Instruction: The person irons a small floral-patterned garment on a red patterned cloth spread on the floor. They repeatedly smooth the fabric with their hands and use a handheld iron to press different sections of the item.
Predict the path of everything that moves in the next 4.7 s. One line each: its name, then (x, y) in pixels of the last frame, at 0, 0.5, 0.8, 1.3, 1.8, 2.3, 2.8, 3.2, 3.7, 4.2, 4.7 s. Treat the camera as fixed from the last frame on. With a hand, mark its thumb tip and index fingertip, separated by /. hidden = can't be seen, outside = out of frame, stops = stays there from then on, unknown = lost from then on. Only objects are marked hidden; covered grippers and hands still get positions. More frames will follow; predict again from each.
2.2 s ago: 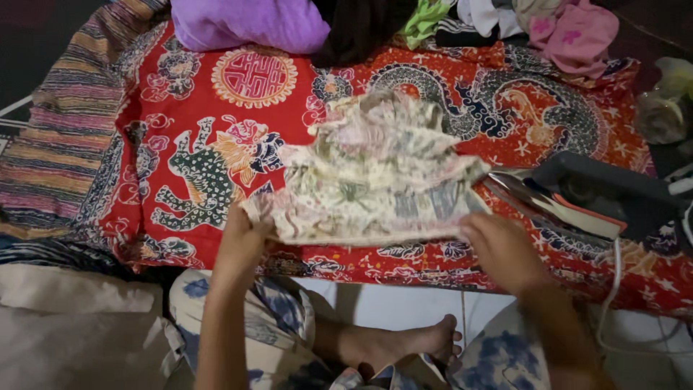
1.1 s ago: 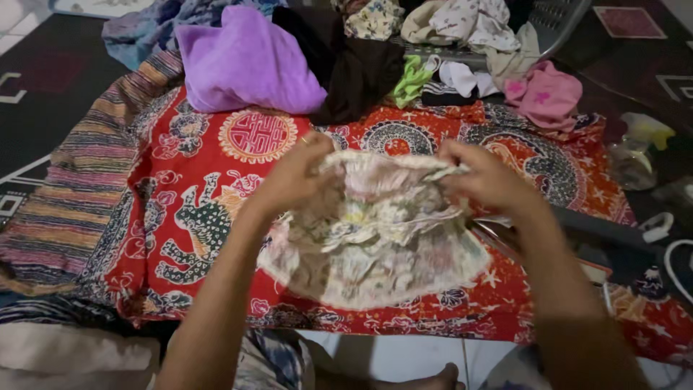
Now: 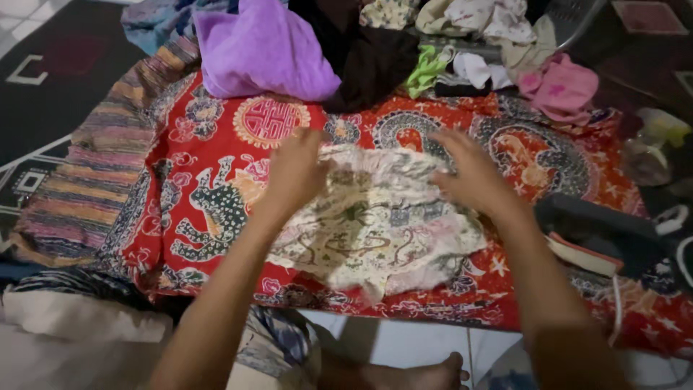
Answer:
small floral ruffled garment: (377, 217) (378, 225) (378, 225) (381, 232) (382, 239) (384, 236) (374, 256) (402, 203) (454, 126) (411, 192) (415, 197)
dark clothes iron with white cord: (596, 236) (596, 236) (596, 236) (596, 236) (596, 236) (596, 236) (596, 236) (596, 236) (596, 236) (596, 236) (565, 232)
left hand: (330, 165)/(323, 141) (370, 290)/(372, 248) (350, 296)/(363, 282) (348, 227)/(358, 217) (361, 258)/(363, 242) (365, 186)/(345, 149) (346, 229)/(346, 229) (356, 139)/(360, 114) (367, 156)/(367, 142) (320, 217)/(321, 212) (445, 259)/(428, 219)
right hand: (429, 177)/(427, 134) (405, 285)/(397, 242) (421, 282)/(416, 249) (432, 219)/(420, 215) (449, 263)/(420, 245) (411, 193)/(419, 155) (424, 233)/(425, 231) (471, 146)/(470, 123) (471, 193)/(471, 176) (410, 278)/(408, 267) (544, 225)/(575, 190)

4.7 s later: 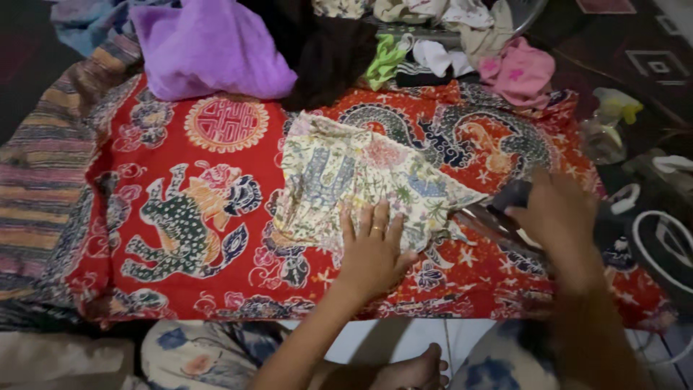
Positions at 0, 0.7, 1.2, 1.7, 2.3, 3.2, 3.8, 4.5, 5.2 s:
small floral ruffled garment: (368, 186) (368, 186) (368, 186) (368, 186) (368, 186) (368, 202) (383, 199) (369, 203) (370, 202)
dark clothes iron with white cord: (525, 222) (485, 176) (446, 205) (472, 217) (448, 189) (417, 193) (457, 167) (414, 190) (397, 209)
left hand: (415, 254)/(396, 213) (364, 244)/(318, 214) (376, 267)/(313, 218) (377, 265)/(312, 220) (357, 279)/(354, 264) (351, 265)/(343, 261) (348, 267)/(339, 264) (345, 265)/(340, 266) (342, 269)/(338, 271)
right hand: (510, 212)/(537, 174) (477, 156)/(501, 134) (428, 173)/(452, 153) (456, 183)/(482, 165) (453, 193)/(442, 171) (425, 196)/(432, 195) (462, 151)/(465, 152) (420, 193)/(433, 195) (397, 241)/(408, 234)

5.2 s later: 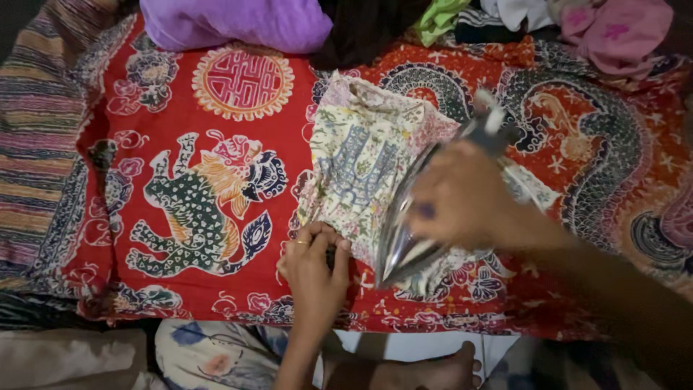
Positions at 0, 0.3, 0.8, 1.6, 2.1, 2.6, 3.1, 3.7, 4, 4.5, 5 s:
small floral ruffled garment: (390, 182) (390, 175) (390, 181) (402, 175) (396, 182) (398, 183) (402, 185) (407, 178) (412, 184) (403, 183) (387, 180)
dark clothes iron with white cord: (435, 200) (451, 171) (434, 198) (494, 179) (437, 210) (445, 191) (471, 172) (511, 161) (560, 139) (652, 151) outside
left hand: (344, 244)/(340, 245) (344, 245)/(340, 245) (344, 247)/(339, 248) (343, 248)/(336, 247) (347, 249)/(341, 248) (347, 250)/(343, 251) (349, 250)/(343, 251) (345, 254)/(340, 252) (349, 254)/(339, 240) (398, 300)/(403, 282) (369, 288)/(375, 276)
right hand: (407, 217)/(418, 208) (431, 158)/(441, 158) (423, 204)/(432, 208) (491, 164)/(491, 170) (420, 221)/(431, 216) (439, 199)/(448, 201) (464, 158)/(467, 161) (506, 136)/(507, 140) (605, 95)/(598, 92) (603, 96)/(637, 76) (496, 194)/(497, 193)

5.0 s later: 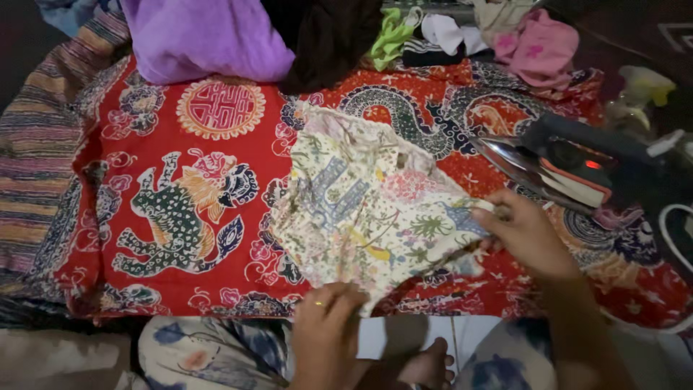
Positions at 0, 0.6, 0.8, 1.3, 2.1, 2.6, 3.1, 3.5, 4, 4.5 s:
small floral ruffled garment: (374, 206) (376, 208) (391, 183) (419, 21) (366, 158) (367, 168) (369, 185) (369, 184) (365, 187) (371, 185)
left hand: (358, 308)/(363, 296) (268, 226)/(266, 211) (262, 179)/(267, 173) (284, 37)/(268, 13) (352, 201)/(353, 168) (356, 215)/(323, 176) (317, 152)/(294, 128) (300, 137)/(287, 133) (305, 155)/(285, 159) (294, 150)/(287, 128)
right hand: (476, 216)/(478, 215) (509, 207)/(504, 183) (530, 138)/(519, 137) (554, 56)/(564, 26) (388, 185)/(392, 156) (381, 198)/(398, 162) (393, 161)/(392, 135) (408, 153)/(423, 123) (372, 133)/(380, 106) (425, 86)/(427, 74)

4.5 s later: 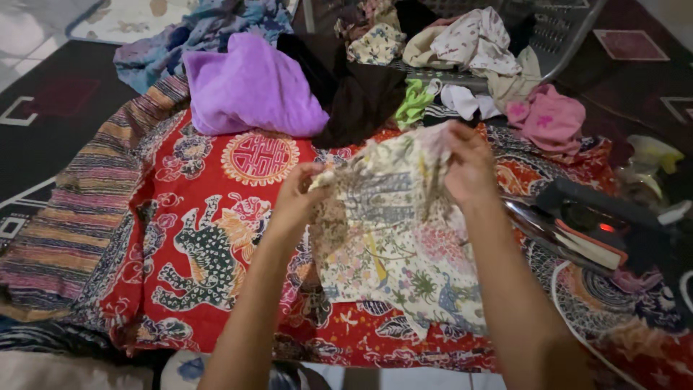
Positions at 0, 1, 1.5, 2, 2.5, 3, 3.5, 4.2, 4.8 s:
small floral ruffled garment: (395, 227) (398, 242) (399, 245) (397, 260) (401, 270) (407, 283) (407, 292) (407, 295) (402, 280)
dark clothes iron with white cord: (585, 227) (585, 227) (585, 227) (563, 221) (534, 220) (415, 229) (385, 232) (390, 229) (504, 217)
left hand: (326, 192)/(321, 172) (335, 194)/(309, 179) (353, 262)/(336, 252) (342, 221)/(322, 211) (335, 218)/(327, 215) (330, 226)/(336, 215) (326, 232)/(338, 216) (331, 219)/(331, 212) (318, 215)/(316, 205)
right hand: (447, 140)/(450, 130) (450, 196)/(470, 158) (436, 277)/(436, 236) (544, 185)/(584, 177) (516, 189)/(538, 194) (412, 203)/(437, 202) (390, 215)/(413, 205) (408, 214)/(432, 208) (500, 175)/(522, 177)

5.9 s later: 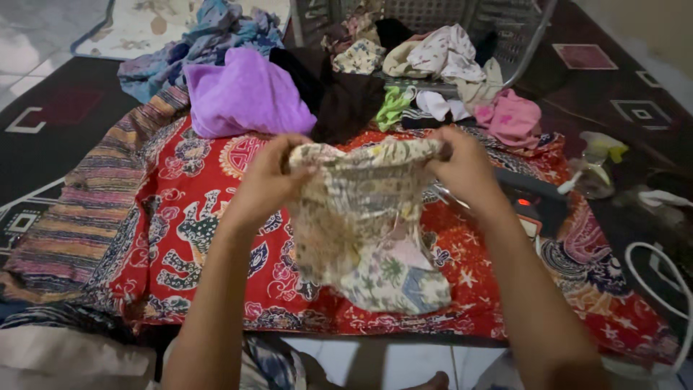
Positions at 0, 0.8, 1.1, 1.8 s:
small floral ruffled garment: (370, 222) (355, 177) (368, 166) (361, 203)
left hand: (318, 166)/(313, 148) (283, 95)/(281, 81) (292, 184)/(294, 173) (337, 255)/(329, 238)
right hand: (428, 164)/(430, 150) (451, 107)/(459, 87) (432, 184)/(439, 166) (380, 258)/(383, 231)

